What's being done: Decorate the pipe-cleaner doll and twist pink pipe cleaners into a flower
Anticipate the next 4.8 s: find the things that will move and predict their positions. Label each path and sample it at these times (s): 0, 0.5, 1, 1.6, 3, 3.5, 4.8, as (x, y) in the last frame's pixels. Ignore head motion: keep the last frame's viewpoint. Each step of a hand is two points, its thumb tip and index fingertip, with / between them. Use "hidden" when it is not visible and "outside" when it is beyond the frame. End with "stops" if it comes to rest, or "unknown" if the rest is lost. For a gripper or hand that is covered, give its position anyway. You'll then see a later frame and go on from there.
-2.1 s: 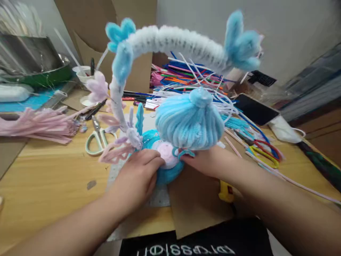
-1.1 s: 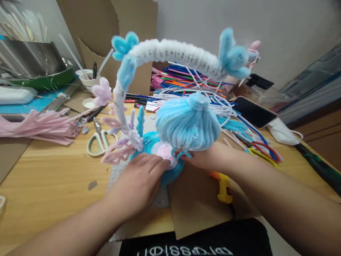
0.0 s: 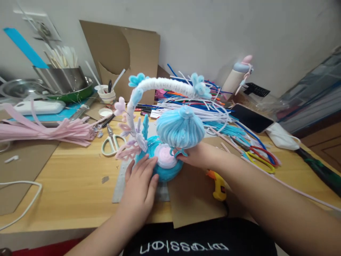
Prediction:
left hand: (157, 176)/(161, 161) (173, 182)/(175, 164) (179, 182)/(180, 162) (155, 179)/(159, 161) (157, 167)/(155, 164) (157, 163)/(155, 167) (155, 184)/(146, 161)

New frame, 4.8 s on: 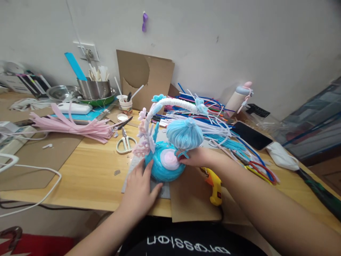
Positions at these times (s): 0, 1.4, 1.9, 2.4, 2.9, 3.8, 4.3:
blue and white pipe-cleaner doll ornament: (174, 139) (179, 146) (178, 150) (177, 147) (176, 144) (174, 147) (176, 150)
yellow hot glue gun: (214, 182) (214, 182) (214, 182) (214, 182) (214, 182) (254, 169) hidden
left hand: (159, 182)/(153, 161) (158, 174)/(165, 167) (168, 189)/(172, 175) stops
right hand: (182, 161)/(178, 161) (178, 173)/(176, 176) (180, 173)/(176, 174) (212, 179)/(225, 196) (222, 181)/(226, 189) (245, 167)/(240, 180) unknown

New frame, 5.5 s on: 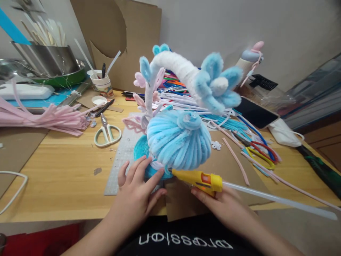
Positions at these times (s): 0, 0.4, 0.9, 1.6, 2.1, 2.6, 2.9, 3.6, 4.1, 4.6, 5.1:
yellow hot glue gun: (201, 180) (205, 179) (210, 176) (212, 164) stops
right hand: (193, 187)/(188, 181) (196, 186)/(191, 178) (199, 183)/(195, 174) (204, 183)/(195, 179) (184, 193)/(174, 174) (183, 187)/(174, 169) (182, 186)/(173, 168) (186, 201)/(183, 200) (183, 199)/(179, 193) (181, 197)/(175, 178) (180, 198)/(177, 187)

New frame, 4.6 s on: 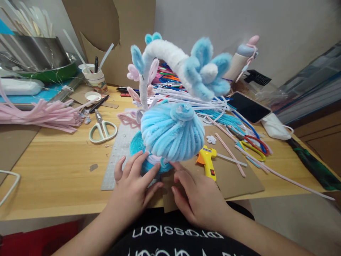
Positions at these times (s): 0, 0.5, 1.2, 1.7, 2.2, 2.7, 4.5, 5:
blue and white pipe-cleaner doll ornament: (167, 131) (167, 131) (166, 130) (164, 129) (163, 127) (163, 125) stops
left hand: (158, 179)/(160, 165) (157, 179)/(159, 166) (157, 181)/(158, 164) (154, 176)/(153, 160) (152, 175)/(155, 162) (162, 152)/(169, 148) (178, 145)/(184, 138) (181, 147)/(187, 137)
right hand: (176, 189)/(171, 171) (176, 190)/(173, 180) (179, 189)/(171, 176) (181, 190)/(172, 177) (181, 193)/(170, 171) (183, 195)/(170, 168) (182, 196)/(170, 170) (181, 195)/(171, 172)

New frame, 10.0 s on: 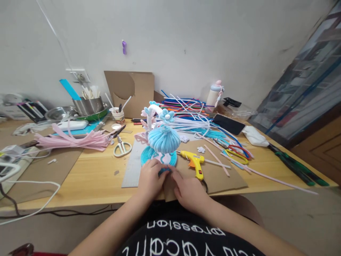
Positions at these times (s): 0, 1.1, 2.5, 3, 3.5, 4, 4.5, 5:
left hand: (167, 170)/(167, 169) (160, 171)/(164, 166) (149, 164)/(149, 173) (159, 169)/(158, 172) (132, 157)/(132, 169) (158, 172)/(163, 167) (162, 178)/(169, 174) (161, 181)/(171, 174)
right hand: (178, 188)/(170, 170) (179, 189)/(172, 178) (179, 188)/(170, 173) (179, 188)/(170, 173) (179, 188)/(170, 174) (179, 188)/(170, 172) (180, 184)/(171, 172) (180, 189)/(174, 169)

